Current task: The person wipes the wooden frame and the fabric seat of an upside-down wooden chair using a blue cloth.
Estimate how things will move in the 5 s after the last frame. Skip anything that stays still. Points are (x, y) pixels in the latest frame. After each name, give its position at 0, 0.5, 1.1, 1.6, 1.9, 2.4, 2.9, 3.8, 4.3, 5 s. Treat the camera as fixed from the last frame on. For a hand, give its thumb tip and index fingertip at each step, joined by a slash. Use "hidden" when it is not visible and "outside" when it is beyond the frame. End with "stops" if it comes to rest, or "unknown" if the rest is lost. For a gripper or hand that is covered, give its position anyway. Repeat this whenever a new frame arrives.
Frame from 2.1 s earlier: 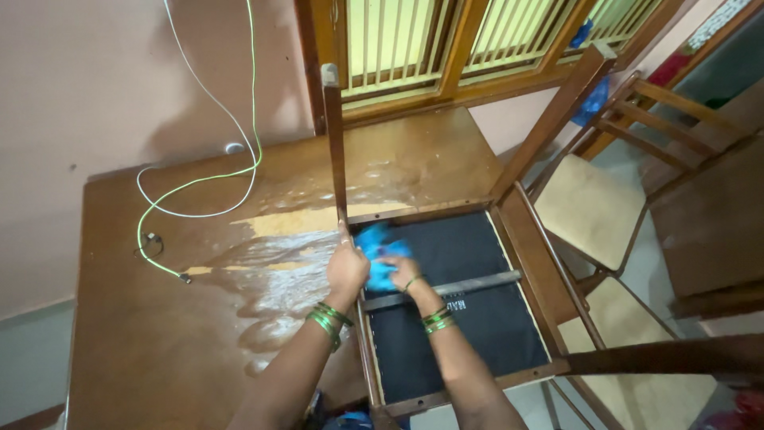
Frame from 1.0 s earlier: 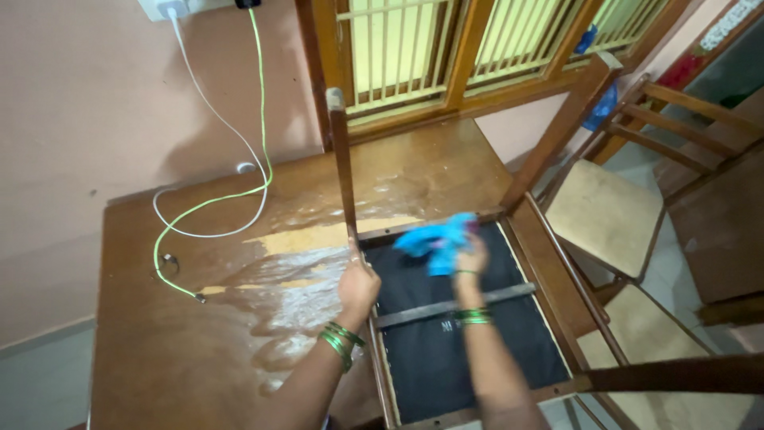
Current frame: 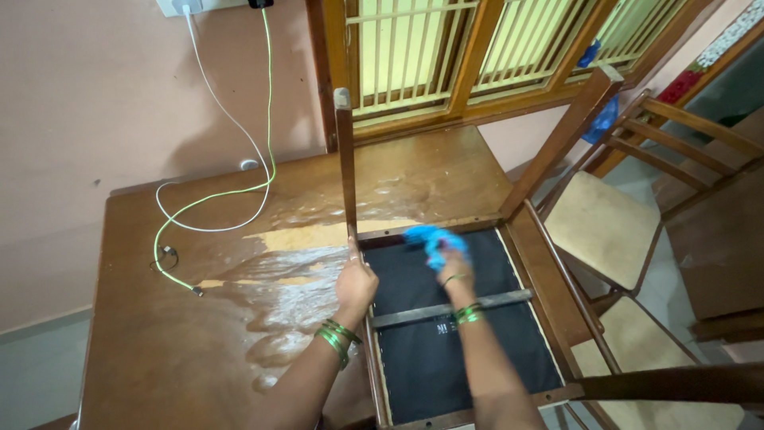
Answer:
blue cloth: (437, 244) (488, 237) (408, 259) (417, 251) (392, 255) (480, 230) (437, 266) (448, 240) (374, 231) (449, 218)
right hand: (441, 257)/(443, 243) (471, 263)/(482, 245) (422, 274)/(422, 275) (412, 266)/(414, 268) (405, 274)/(397, 265) (476, 243)/(485, 232) (425, 294)/(427, 285) (442, 258)/(450, 247) (362, 235)/(363, 222) (445, 227)/(451, 212)

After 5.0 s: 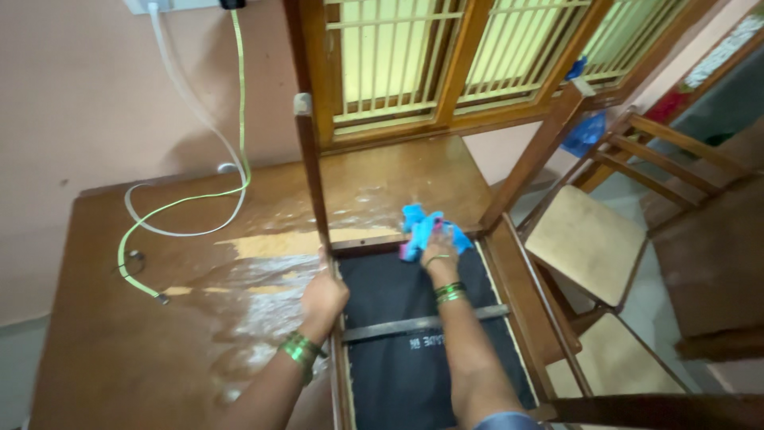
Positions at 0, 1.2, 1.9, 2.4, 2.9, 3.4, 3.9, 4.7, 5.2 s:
blue cloth: (427, 232) (339, 375) (315, 284) (311, 270) (306, 270) (319, 330) (311, 340) (330, 386) (348, 383)
left hand: (338, 278)/(315, 247) (330, 394)/(332, 349) (320, 274)/(314, 254) (345, 271)/(348, 265) (343, 299)/(346, 285) (334, 377)/(347, 364) (337, 381)/(346, 367) (329, 411)/(305, 379) (362, 381)/(328, 357)
right hand: (423, 241)/(431, 226) (361, 352)/(350, 371) outside/(367, 405) outside outside outside outside outside outside

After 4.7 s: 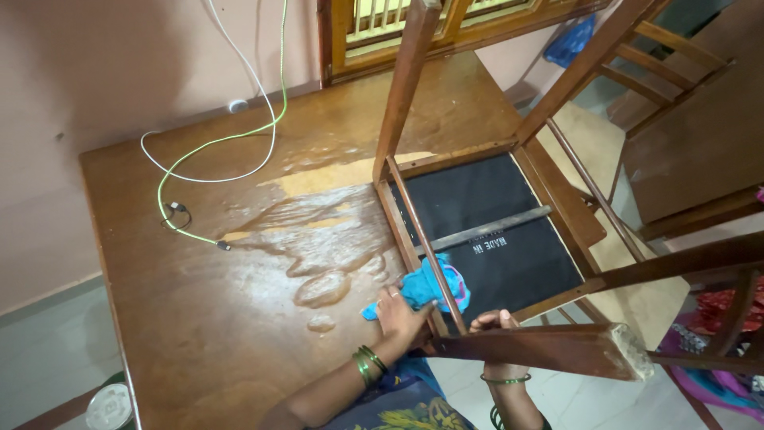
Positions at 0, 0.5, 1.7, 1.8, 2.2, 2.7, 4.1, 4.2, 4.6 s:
blue cloth: (427, 287) (432, 286) (430, 262) (420, 252) (398, 194) (415, 235) (419, 245) (415, 232) (381, 156)
left hand: (435, 306)/(399, 287) (445, 282)/(407, 269) (436, 257)/(417, 247) (431, 250)/(404, 238) (402, 188)/(374, 182) (412, 238)/(399, 228) (416, 291)/(417, 261) (410, 278)/(403, 248) (429, 264)/(418, 235)
right hand: (506, 313)/(486, 320) (508, 313)/(488, 319) (509, 316)/(490, 318) (508, 316)/(490, 318) (511, 313)/(491, 315) (509, 312)/(490, 314) (415, 277)/(426, 234) (408, 261)/(422, 218) (371, 183)/(386, 153)

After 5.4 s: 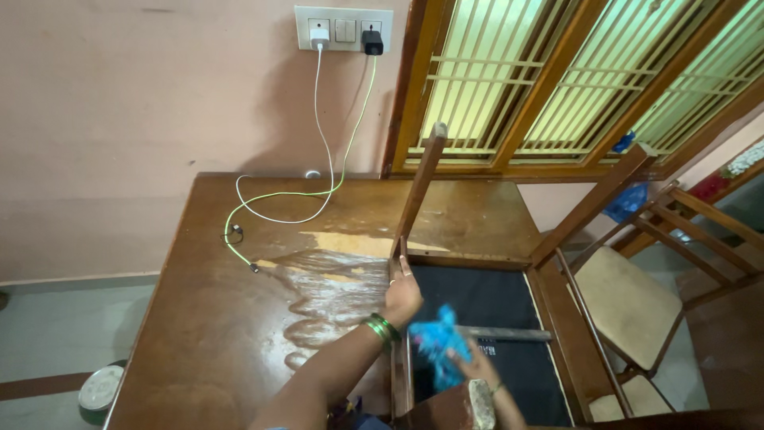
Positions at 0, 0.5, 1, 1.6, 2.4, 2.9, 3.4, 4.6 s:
blue cloth: (441, 344) (454, 141) (431, 149) (422, 187) (493, 242) (601, 202) (512, 314) (450, 380)
left hand: (418, 290)/(397, 256) (413, 287)/(399, 251) (420, 290)/(400, 251) (415, 292)/(398, 254) (410, 287)/(397, 254) (412, 284)/(399, 250) (412, 283)/(400, 249) (419, 304)/(397, 275)
right hand: (448, 351)/(457, 326) (439, 165)/(470, 135) (410, 164)/(422, 148) (396, 202)/(408, 195) (491, 246)/(504, 254) (598, 204)/(618, 211) (536, 299)/(533, 293) (442, 408)/(438, 396)

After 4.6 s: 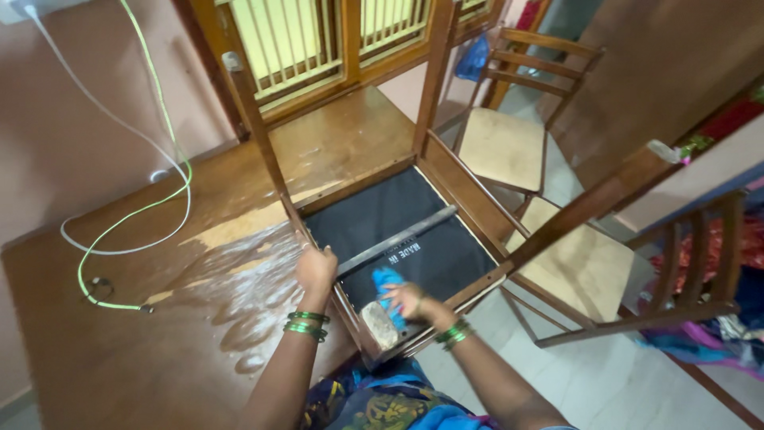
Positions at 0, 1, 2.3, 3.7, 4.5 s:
blue cloth: (389, 293) (522, 324) (441, 333) (492, 271) (637, 170)
left hand: (328, 248)/(294, 234) (332, 253)/(295, 236) (335, 249)/(306, 238) (323, 233)/(294, 212) (331, 234)/(289, 214)
right hand: (393, 318)/(385, 311) (532, 322)/(531, 312) (434, 322)/(433, 328) (490, 277)/(497, 265) (635, 172)/(649, 160)

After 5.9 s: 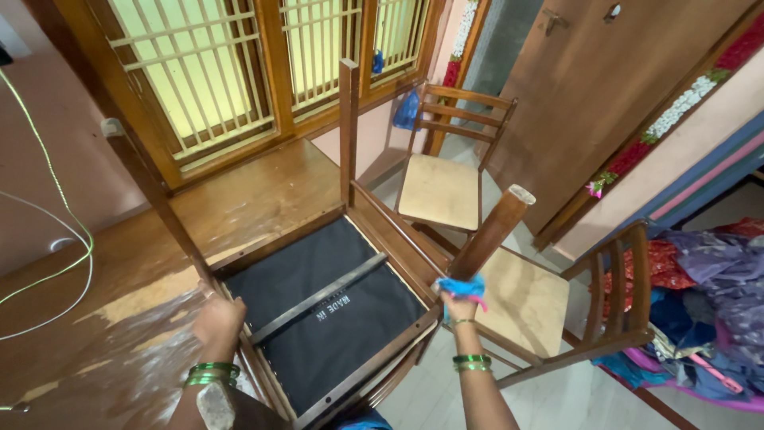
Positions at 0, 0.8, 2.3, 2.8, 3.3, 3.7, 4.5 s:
blue cloth: (461, 290) (490, 250) (447, 302) (513, 214) (460, 286) (476, 261) (457, 299)
left hand: (240, 299)/(193, 282) (238, 298)/(209, 295) (235, 295)/(187, 279) (238, 300)/(190, 285) (240, 298)/(191, 282) (235, 298)/(186, 282) (220, 284)/(193, 266)
right hand: (435, 279)/(444, 269) (467, 239)/(479, 234) (423, 294)/(437, 306) (480, 214)/(499, 196) (430, 284)/(443, 276) (471, 245)/(470, 240) (431, 288)/(438, 282)

